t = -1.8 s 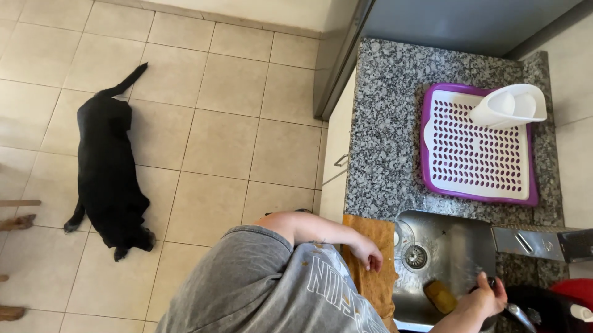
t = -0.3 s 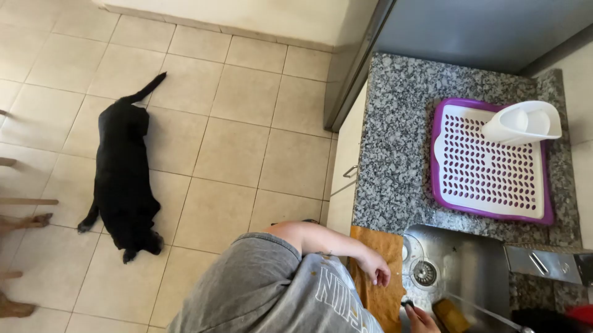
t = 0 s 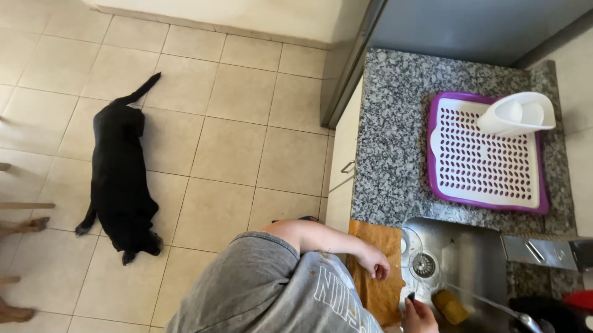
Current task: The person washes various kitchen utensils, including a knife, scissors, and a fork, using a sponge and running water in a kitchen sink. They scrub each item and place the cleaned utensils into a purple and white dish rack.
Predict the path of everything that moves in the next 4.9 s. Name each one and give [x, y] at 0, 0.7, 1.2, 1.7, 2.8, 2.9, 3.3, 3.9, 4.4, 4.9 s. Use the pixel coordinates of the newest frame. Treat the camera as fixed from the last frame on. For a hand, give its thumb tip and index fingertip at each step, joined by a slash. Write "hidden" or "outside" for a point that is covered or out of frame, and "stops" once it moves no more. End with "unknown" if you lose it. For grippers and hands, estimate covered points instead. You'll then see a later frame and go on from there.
small black plastic piece: [410, 297] [396, 297] hidden hidden [427, 290] [423, 287] hidden hidden hidden hidden
left hand: [373, 278]/[385, 280] [356, 287]/[375, 281] [247, 210]/[252, 203] [227, 208]/[231, 204] [390, 268]/[401, 268] [392, 270]/[408, 269] [459, 253]/[462, 248] [490, 133]/[503, 120] [431, 265]/[440, 270] [419, 251]/[421, 254]
right hand: [407, 300]/[410, 302] [383, 299]/[390, 299] unknown

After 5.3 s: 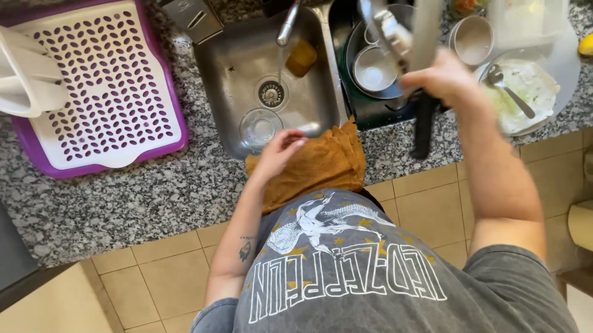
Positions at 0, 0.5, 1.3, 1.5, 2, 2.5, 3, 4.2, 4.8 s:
yellow sponge: [301, 57] [301, 57] [300, 85] [279, 89] [309, 58] [286, 72] [279, 93] hidden [281, 82]
large black-handled chef's knife: [424, 74] [297, 111] [272, 81] [278, 79] [277, 105] [277, 87] [256, 84] [294, 61] [246, 67]
bunch of assorted cutlery: [391, 35] [263, 76] [271, 98] stops
left hand: [303, 142]/[304, 134] [303, 109]/[289, 113] [275, 100]/[274, 102] [282, 99]/[282, 103] [264, 119]/[268, 117] [275, 111]/[265, 100] [249, 115]/[247, 115] [294, 78]/[289, 79] [254, 68]/[254, 74]
right hand: [395, 88]/[405, 63] [278, 109]/[283, 105] [296, 82]/[295, 75] [274, 78]/[275, 92] [308, 37]/[301, 50] [276, 61]/[279, 76] [274, 95]/[275, 93] [317, 86]/[319, 73] [273, 65]/[285, 63]

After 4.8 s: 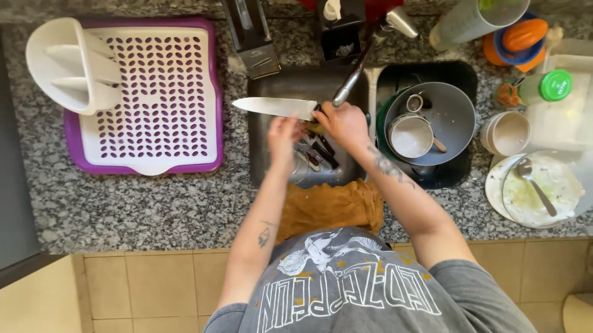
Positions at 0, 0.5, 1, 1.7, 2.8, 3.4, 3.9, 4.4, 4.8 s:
yellow sponge: [315, 128] [315, 128] [315, 128] [315, 128] [317, 108] [344, 124] [324, 108] [392, 56] [332, 35]
large black-handled chef's knife: [289, 108] [346, 118] [280, 105] [256, 133] [92, 132] stops
white-handled spoon: hidden hidden hidden hidden hidden [297, 131] [313, 125] [320, 43] [336, 9]
left hand: [297, 112]/[295, 115] [293, 95]/[296, 96] [239, 100]/[235, 99] [266, 170]/[271, 172] [237, 132]/[228, 127] [288, 111]/[288, 103] [319, 124]/[311, 126] [309, 62]/[312, 50] [317, 20]/outside
right hand: [316, 114]/[327, 114] [369, 133]/[372, 132] [312, 104]/[318, 111] [300, 208]/[293, 187] [309, 116]/[318, 106] [348, 107]/[345, 109] [327, 90]/[321, 99] [390, 53]/[393, 47] [345, 13]/[351, 19]

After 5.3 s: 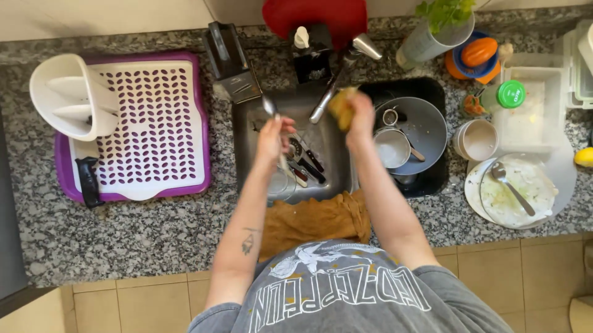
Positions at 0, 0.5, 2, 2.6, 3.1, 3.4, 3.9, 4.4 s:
yellow sponge: [342, 108] hidden hidden hidden [317, 141] [316, 140] stops
white-handled spoon: [274, 118] [302, 145] [262, 149] [291, 151] [309, 158] [295, 152] [299, 147] [303, 157]
brown-handled metal utensil: hidden hidden [292, 150] [302, 148] [315, 153] [303, 151] [311, 141] [307, 153]
left hand: [279, 117]/[291, 120] [302, 116]/[316, 110] [269, 158]/[267, 158] [295, 140]/[295, 144] [314, 167]/[311, 159] [304, 169]/[305, 160] [301, 160]/[306, 168] [303, 168]/[304, 158]
right hand: [348, 98]/[350, 95] [296, 163]/[301, 160] [294, 155]/[299, 152] [306, 152]/[311, 152] [326, 115]/[307, 125] [316, 114]/[310, 125] [324, 115]/[319, 111] [311, 111]/[311, 131]

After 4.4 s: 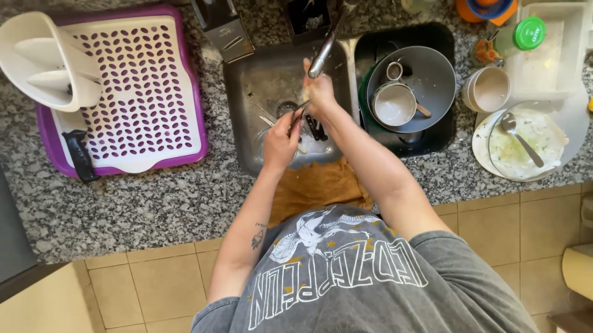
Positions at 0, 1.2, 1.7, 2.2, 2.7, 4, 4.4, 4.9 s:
yellow sponge: [309, 91] [309, 104] [311, 92] [312, 82] [325, 98] [325, 94] [306, 70] [320, 86]
white-handled spoon: [298, 112] [294, 106] [300, 103] [293, 102] [307, 119] [295, 90] stops
brown-handled metal utensil: [303, 107] [300, 102] [306, 100] [300, 96] [314, 113] [307, 86] [301, 85] [305, 89]
left hand: [299, 124]/[300, 114] [299, 121]/[298, 113] [306, 122]/[305, 115] [300, 117]/[298, 110] [309, 136]/[306, 129] [300, 114]/[299, 107] [298, 102]/[295, 99] [300, 107]/[299, 113]
right hand: [304, 62]/[305, 85] [301, 91]/[298, 90] [295, 86]/[306, 94] [303, 87]/[306, 72] [308, 102]/[317, 99] [316, 73]/[310, 78] [315, 47]/[310, 68] [307, 68]/[307, 83]

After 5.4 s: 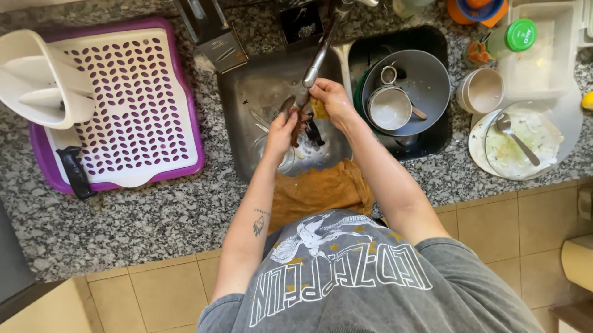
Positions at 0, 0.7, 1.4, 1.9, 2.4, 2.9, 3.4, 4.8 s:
yellow sponge: [319, 108] [303, 118] hidden hidden hidden hidden hidden [343, 107]
white-handled spoon: [289, 107] [280, 104] [295, 101] [290, 97] [288, 95] [291, 98] [300, 97] [301, 98]
brown-handled metal utensil: [301, 104] [293, 99] [307, 97] [299, 94] [297, 93] [300, 96] [310, 97] [313, 113]
left hand: [298, 114]/[300, 110] [300, 117]/[291, 111] [301, 106]/[302, 114] [291, 103]/[293, 103] [291, 104]/[293, 111] [295, 106]/[297, 117] [304, 101]/[304, 112] [311, 100]/[316, 100]
right hand: [306, 87]/[304, 86] [294, 97]/[289, 92] [306, 104]/[307, 96] [292, 99]/[306, 95] [297, 96]/[303, 93] [300, 96]/[310, 99] [309, 105]/[310, 97] [342, 82]/[332, 84]

